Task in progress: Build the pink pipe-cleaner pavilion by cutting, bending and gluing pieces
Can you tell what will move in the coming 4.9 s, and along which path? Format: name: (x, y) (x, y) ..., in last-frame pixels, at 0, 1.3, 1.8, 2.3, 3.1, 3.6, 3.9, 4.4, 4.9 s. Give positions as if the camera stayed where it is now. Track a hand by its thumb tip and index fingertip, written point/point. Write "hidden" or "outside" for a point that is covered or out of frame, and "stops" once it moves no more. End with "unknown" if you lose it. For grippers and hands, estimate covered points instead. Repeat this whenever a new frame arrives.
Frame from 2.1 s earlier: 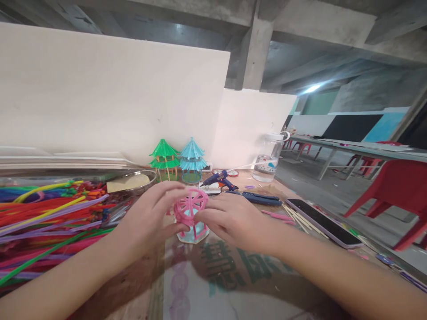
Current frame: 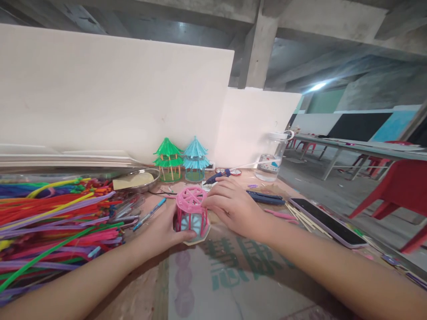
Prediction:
pink pipe-cleaner pavilion: (192, 213) hidden (188, 214) (186, 210) (193, 209) (191, 209) (190, 208) (191, 208) (185, 204)
right hand: (209, 202)/(202, 209) (212, 203)/(204, 208) (226, 231)/(229, 232) (234, 218)/(220, 205) (225, 213)/(221, 215) (226, 213)/(221, 214) (226, 212)/(222, 213) (226, 212)/(222, 213) (237, 216)/(220, 200)

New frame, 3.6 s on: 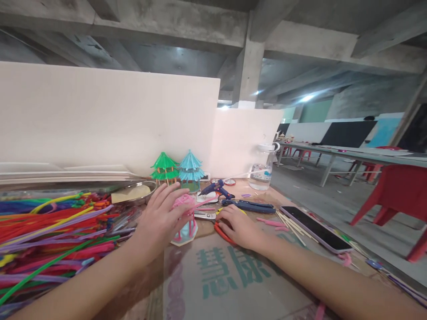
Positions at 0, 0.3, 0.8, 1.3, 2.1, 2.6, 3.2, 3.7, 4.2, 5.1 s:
pink pipe-cleaner pavilion: (185, 220) (185, 218) (185, 219) (180, 216) (173, 211) (181, 219) (189, 228) (189, 228) (190, 229) (185, 219)
orange and yellow handled scissors: (218, 221) (218, 221) (218, 221) (223, 222) (246, 198) (229, 221) (221, 224) (222, 224) (223, 227) (226, 220)
right hand: (220, 223)/(216, 224) (220, 223)/(216, 224) (220, 222)/(217, 224) (231, 226)/(214, 210) (236, 201)/(232, 190) (221, 221)/(220, 211) (215, 232)/(209, 217) (214, 232)/(210, 217) (215, 235)/(212, 221) (226, 223)/(221, 209)

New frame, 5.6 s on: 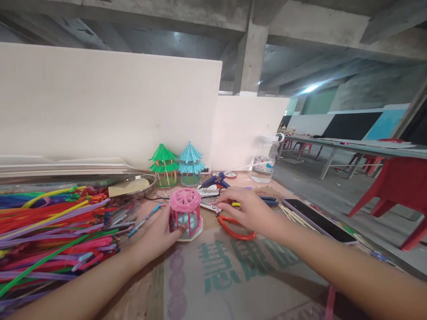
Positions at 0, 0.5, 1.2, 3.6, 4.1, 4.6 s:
long pink pipe cleaner: (331, 300) (331, 300) (331, 300) (331, 300) (322, 309) (215, 245)
left hand: (184, 223)/(183, 203) (183, 224)/(185, 205) (183, 226)/(185, 205) (86, 248)/(88, 251) unknown
right hand: (217, 205)/(215, 210) (186, 206)/(189, 209) (187, 207)/(189, 212) (207, 185)/(205, 188) (343, 301)/(320, 285) (233, 246)/(226, 248)

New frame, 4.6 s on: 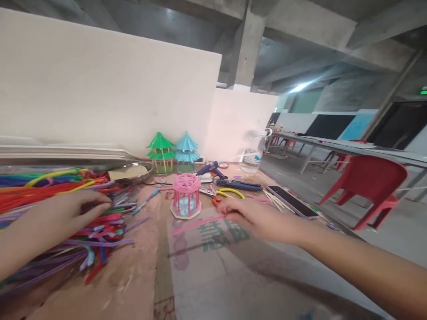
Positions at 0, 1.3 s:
long pink pipe cleaner: (210, 220) (222, 233)
left hand: (108, 203)/(106, 205) (164, 177)/(158, 182)
right hand: (227, 216)/(221, 219) (248, 200)/(246, 201)

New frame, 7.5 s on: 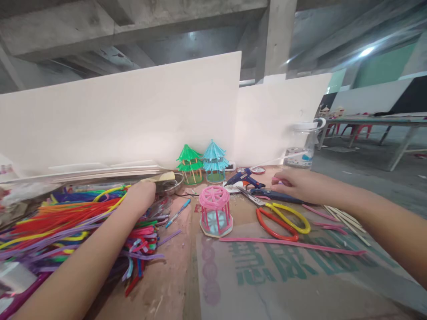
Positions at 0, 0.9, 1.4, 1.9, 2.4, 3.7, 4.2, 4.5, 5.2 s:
short pink pipe-cleaner piece: (276, 181) (285, 183) (258, 173) (242, 227) (239, 213) (231, 220) (230, 222) (229, 222) (233, 212)
pale yellow card: (162, 178) (168, 171) (168, 175) stops
left hand: (161, 193)/(157, 191) (167, 188)/(165, 182) (225, 213)/(224, 203) (241, 224)/(231, 238) (230, 219)/(232, 233) (235, 229)/(239, 245) (235, 230)/(236, 250) (233, 228)/(230, 256) (219, 212)/(214, 240)
right hand: (270, 186)/(274, 189) (268, 186)/(276, 194) (274, 179)/(246, 173) (250, 219)/(243, 225) (244, 212)/(236, 217) (246, 220)/(230, 224) (248, 220)/(230, 225) (249, 222)/(232, 227) (250, 221)/(249, 224)

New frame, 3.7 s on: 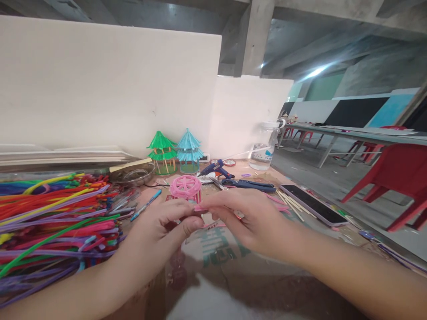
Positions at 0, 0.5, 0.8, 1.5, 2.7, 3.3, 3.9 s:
left hand: (202, 218)/(205, 232) (202, 218)/(203, 238) (200, 217)/(196, 244) (187, 202)/(181, 231) (194, 206)/(185, 234) (196, 204)/(190, 230) (194, 207)/(182, 234)
right hand: (213, 208)/(198, 213) (215, 207)/(197, 214) (215, 210)/(199, 216) (217, 209)/(215, 212) (212, 212)/(208, 217) (212, 211)/(206, 210) (210, 214)/(210, 210)

